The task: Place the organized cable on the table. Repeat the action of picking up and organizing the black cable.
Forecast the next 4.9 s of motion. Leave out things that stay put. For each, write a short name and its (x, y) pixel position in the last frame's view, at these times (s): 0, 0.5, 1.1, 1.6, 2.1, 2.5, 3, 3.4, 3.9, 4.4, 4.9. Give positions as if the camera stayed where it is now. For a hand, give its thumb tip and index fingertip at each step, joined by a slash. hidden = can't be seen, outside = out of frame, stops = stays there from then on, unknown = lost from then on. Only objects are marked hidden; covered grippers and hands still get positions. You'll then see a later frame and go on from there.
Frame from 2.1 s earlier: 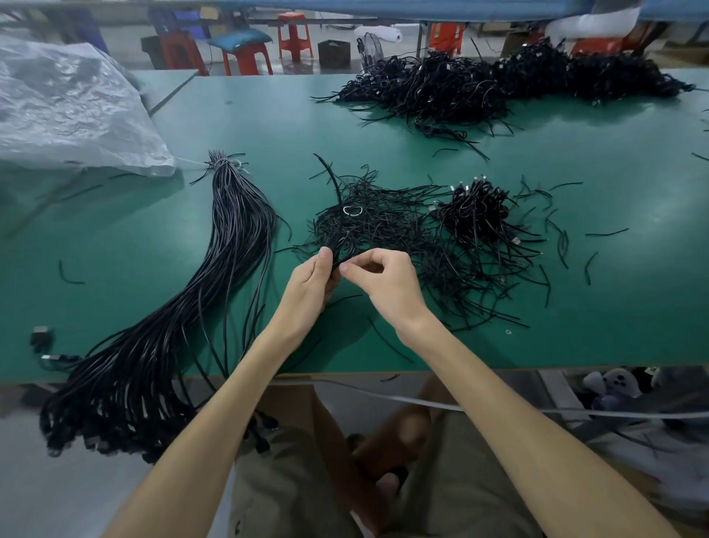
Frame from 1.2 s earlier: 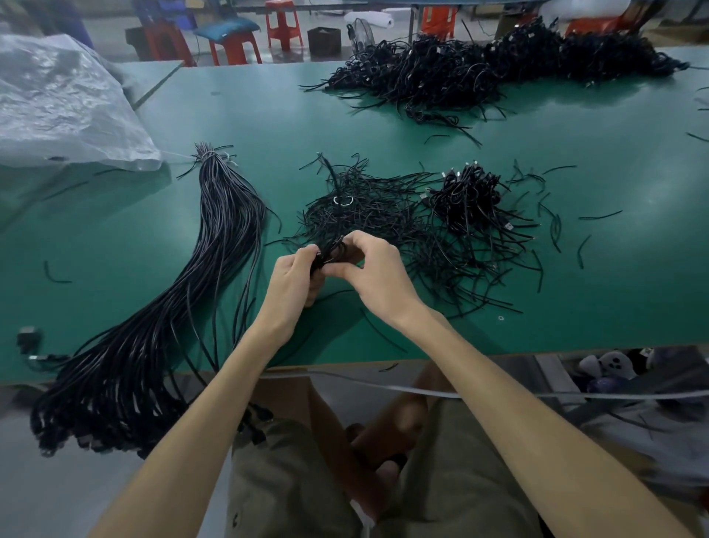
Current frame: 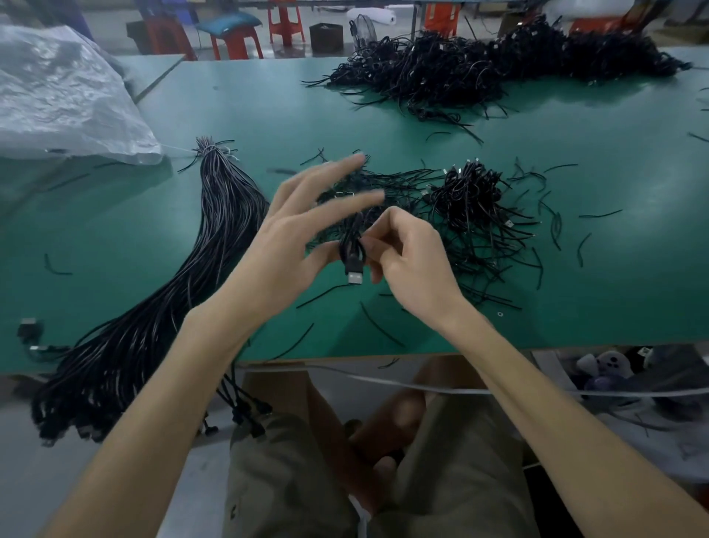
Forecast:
black USB cable: (352, 251) (355, 245) (348, 263) (363, 249) (361, 237) (353, 266) (453, 185) (443, 191) hidden hidden hidden
left hand: (340, 245)/(373, 193) (359, 219)/(351, 242) (363, 224)/(324, 267) (341, 251)/(363, 226) (366, 238)/(329, 268) (353, 230)/(346, 267) (274, 238)/(253, 235) (246, 255)/(237, 268) (345, 253)/(336, 271) (349, 251)/(356, 263) (323, 240)/(346, 238)
right hand: (371, 241)/(374, 250) (384, 240)/(383, 249) (378, 244)/(376, 253) (398, 267)/(381, 256) (385, 256)/(377, 261) (375, 245)/(375, 253) (436, 192)/(453, 169) (422, 243)/(422, 215) (395, 247)/(373, 247) (377, 268)/(385, 220) (355, 273)/(357, 305)

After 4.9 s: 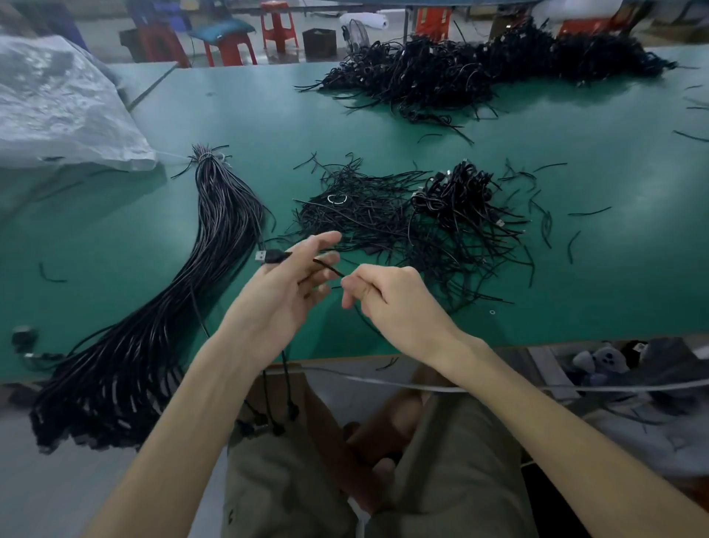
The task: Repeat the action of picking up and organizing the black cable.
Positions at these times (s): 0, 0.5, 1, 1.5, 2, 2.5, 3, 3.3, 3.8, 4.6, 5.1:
black USB cable: (327, 267) (348, 287) (332, 275) (304, 255) (341, 264) (308, 246) (324, 277) (342, 279) (336, 289) (342, 304) (342, 316)
left hand: (314, 242)/(337, 240) (367, 293)/(364, 342) (289, 201)/(302, 233) (284, 220)/(325, 212) (342, 228)/(377, 241) (313, 221)/(315, 245) (330, 289)/(354, 297) (333, 286)/(344, 295) (361, 293)/(331, 321) (342, 288)/(343, 317) (335, 309)/(325, 334)
right hand: (346, 275)/(349, 306) (361, 245)/(409, 282) (355, 242)/(386, 289) (342, 258)/(361, 298) (360, 214)/(361, 259) (315, 291)/(325, 242) (322, 305)/(320, 261) (323, 297)/(331, 268) (317, 323)/(335, 295) (340, 324)/(343, 313) (356, 315)/(354, 321)

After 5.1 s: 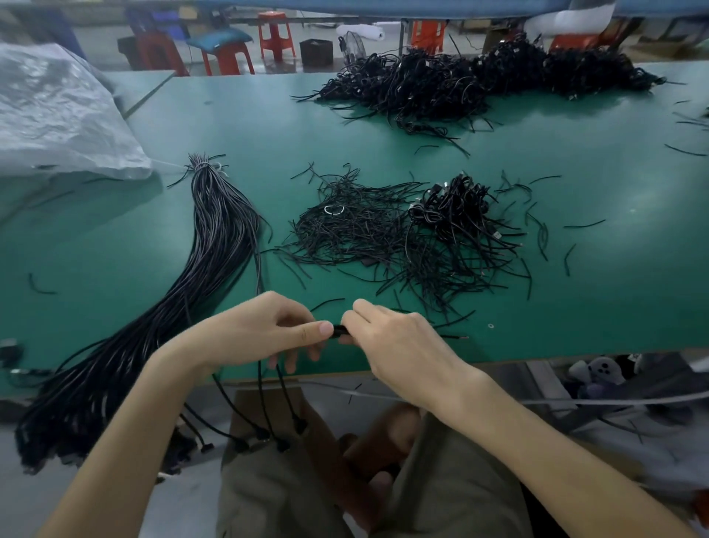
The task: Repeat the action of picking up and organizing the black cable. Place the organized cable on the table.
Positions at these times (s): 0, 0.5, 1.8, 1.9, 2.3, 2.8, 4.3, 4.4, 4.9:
black USB cable: (340, 331) (335, 302) (320, 265) (318, 268) (320, 277) (328, 295) (341, 299) (341, 291) (354, 264)
left hand: (333, 325)/(323, 349) (338, 303)/(321, 326) (307, 262)/(308, 300) (307, 263)/(306, 303) (306, 272)/(300, 307) (310, 288)/(341, 301) (325, 292)/(350, 323) (313, 276)/(345, 314) (358, 263)/(366, 264)
right hand: (354, 329)/(352, 336) (349, 306)/(344, 305) (331, 277)/(331, 303) (330, 280)/(331, 307) (322, 290)/(328, 302) (310, 317)/(307, 288) (352, 291)/(359, 307) (351, 291)/(352, 305) (359, 272)/(356, 289)

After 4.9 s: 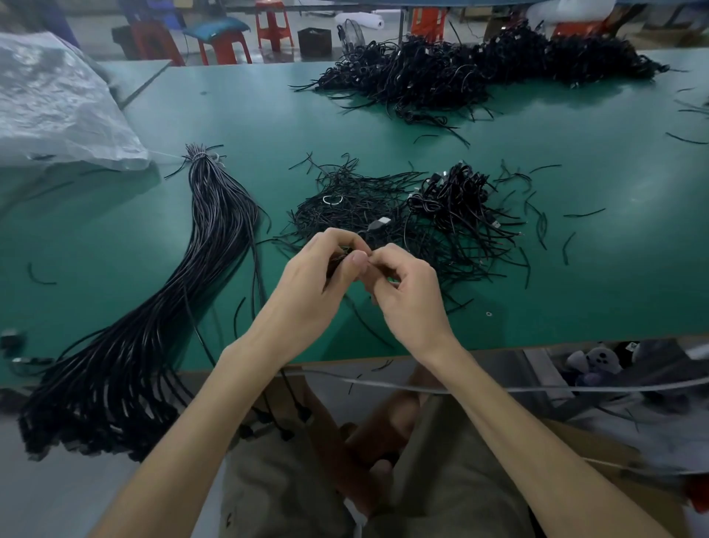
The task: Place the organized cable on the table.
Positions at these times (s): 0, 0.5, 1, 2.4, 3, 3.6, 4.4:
black USB cable: (352, 251) (349, 266) (338, 288) (348, 222) (422, 182) (441, 186) hidden
black USB cable: hidden hidden hidden hidden hidden (282, 298) (314, 217)
left hand: (357, 251)/(364, 252) (336, 291)/(373, 257) (351, 269)/(343, 282) (343, 234)/(325, 246) (282, 254)/(265, 255) (291, 241)/(280, 268) (212, 194)/(262, 189)
right hand: (358, 259)/(355, 277) (360, 267)/(353, 279) (356, 275)/(360, 285) (354, 241)/(359, 251) (417, 201)/(427, 188) (372, 250)/(369, 207) (388, 273)/(382, 273)

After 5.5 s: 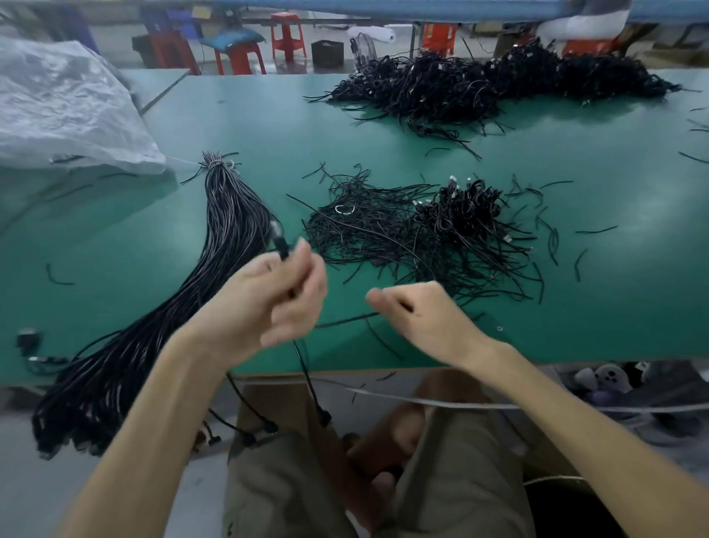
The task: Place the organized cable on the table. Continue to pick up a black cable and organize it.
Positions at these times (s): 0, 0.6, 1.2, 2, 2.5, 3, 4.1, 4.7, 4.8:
black USB cable: (316, 322) (316, 278) (321, 288) (342, 274) (348, 292) (347, 310) (319, 254) stops
left hand: (319, 245)/(325, 294) (283, 203)/(289, 229) (297, 212)/(300, 255) (342, 235)/(362, 264) (344, 289)/(340, 295) (347, 296)/(347, 296) (303, 258)/(310, 288) stops
right hand: (367, 288)/(409, 322) (370, 264)/(402, 308) (379, 250)/(402, 297) (332, 287)/(337, 268) (344, 312)/(348, 285) (349, 318)/(361, 316) (345, 267)/(373, 265) (386, 277)/(390, 268) (383, 273)/(387, 274)

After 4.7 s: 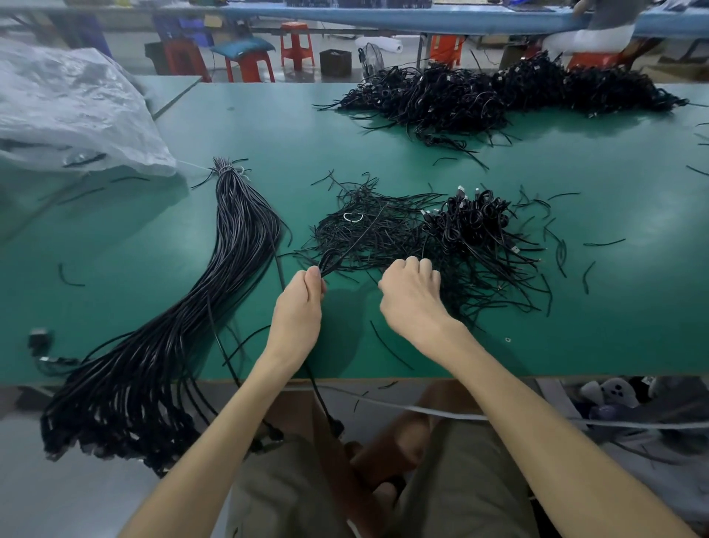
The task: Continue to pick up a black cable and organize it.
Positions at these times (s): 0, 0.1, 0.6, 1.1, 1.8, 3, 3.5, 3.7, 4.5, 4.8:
black USB cable: (329, 262) (329, 261) (344, 272) (355, 278) (361, 286) (343, 288) (338, 280) (333, 278) (362, 264) (350, 285)
left hand: (312, 266)/(320, 297) (311, 265)/(319, 295) (326, 271)/(329, 303) (338, 276)/(328, 306) (347, 284)/(339, 311) (327, 279)/(317, 310) (321, 272)/(310, 305) (319, 272)/(310, 302) (362, 269)/(371, 268) (363, 249)/(347, 284)
right hand: (394, 285)/(398, 276) (391, 281)/(395, 283) (342, 284)/(351, 283) (349, 292)/(364, 290) (352, 301)/(364, 295) (332, 301)/(350, 306) (334, 293)/(334, 308) (328, 289)/(333, 307) (358, 280)/(356, 296) (365, 276)/(366, 298)

